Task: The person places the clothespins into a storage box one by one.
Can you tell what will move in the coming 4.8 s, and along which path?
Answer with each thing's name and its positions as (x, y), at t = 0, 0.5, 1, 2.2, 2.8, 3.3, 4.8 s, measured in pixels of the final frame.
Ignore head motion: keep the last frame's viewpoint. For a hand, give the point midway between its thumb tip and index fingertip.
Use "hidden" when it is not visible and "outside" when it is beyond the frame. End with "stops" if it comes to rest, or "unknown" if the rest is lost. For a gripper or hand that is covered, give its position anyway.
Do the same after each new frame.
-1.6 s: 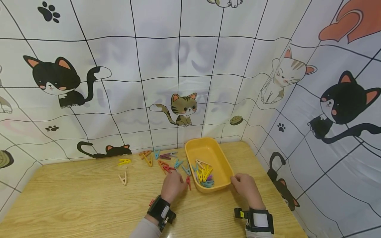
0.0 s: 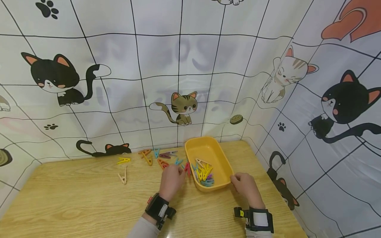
red clothespin: (188, 169) (197, 170) (203, 180) stops
orange-red clothespin: (162, 163) (162, 163) (162, 163) hidden (163, 163) (164, 163) (191, 161)
left hand: (184, 175) (193, 175) (199, 178) (171, 170) (167, 172) (163, 172) (186, 172)

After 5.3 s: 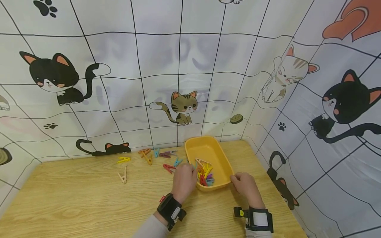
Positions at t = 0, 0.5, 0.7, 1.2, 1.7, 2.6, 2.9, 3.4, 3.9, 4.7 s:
red clothespin: (168, 167) (168, 167) (168, 167) (170, 168) (171, 168) (168, 164) (172, 161) (183, 158) (192, 160) (195, 165)
left hand: (196, 174) (189, 173) (182, 171) (174, 171) (170, 173) (169, 171) (171, 169) (180, 167) (192, 169) (182, 169)

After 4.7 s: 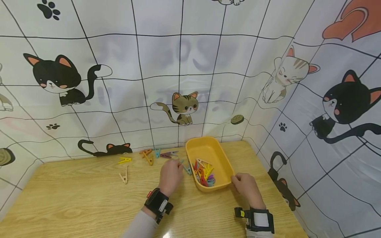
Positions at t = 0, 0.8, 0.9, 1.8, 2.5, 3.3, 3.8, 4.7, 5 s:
beige clothespin: (124, 177) (124, 177) (124, 177) hidden hidden hidden (180, 159) hidden hidden
left hand: (183, 169) (158, 168) (154, 168) (129, 172) (130, 173) (154, 166) (180, 166) (206, 173) (206, 173)

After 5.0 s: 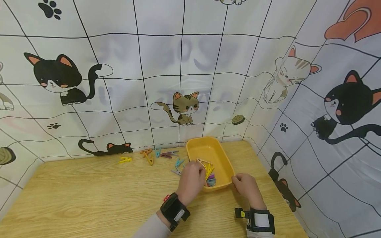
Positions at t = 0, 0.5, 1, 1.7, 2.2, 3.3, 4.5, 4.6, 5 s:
gray-blue clothespin: (176, 172) (176, 172) (176, 172) (178, 172) (176, 172) (187, 166) (206, 163) stops
left hand: (207, 173) (190, 168) (177, 167) (174, 171) (173, 173) (187, 173) (192, 167) (190, 166) (183, 163)

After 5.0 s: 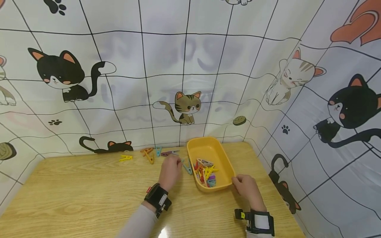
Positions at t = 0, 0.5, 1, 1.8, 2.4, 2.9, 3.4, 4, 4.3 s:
turquoise clothespin: (180, 162) (180, 162) (180, 162) (180, 162) (184, 159) (187, 156) (197, 157) (195, 156) (193, 157)
left hand: (184, 163) (177, 164) (177, 162) (180, 159) (177, 158) (184, 156) (197, 156) (196, 156) (191, 155)

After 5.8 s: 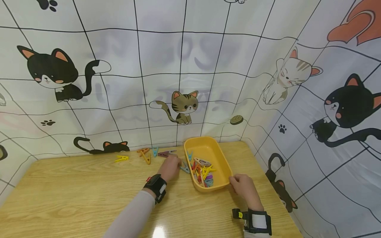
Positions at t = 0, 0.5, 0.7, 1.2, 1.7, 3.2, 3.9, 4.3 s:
light blue clothespin: (185, 169) (181, 164) (180, 160) (184, 154) (196, 156) (199, 151) stops
left hand: (183, 167) (177, 166) (177, 164) (181, 159) (194, 160) (158, 152) (148, 154) (147, 157)

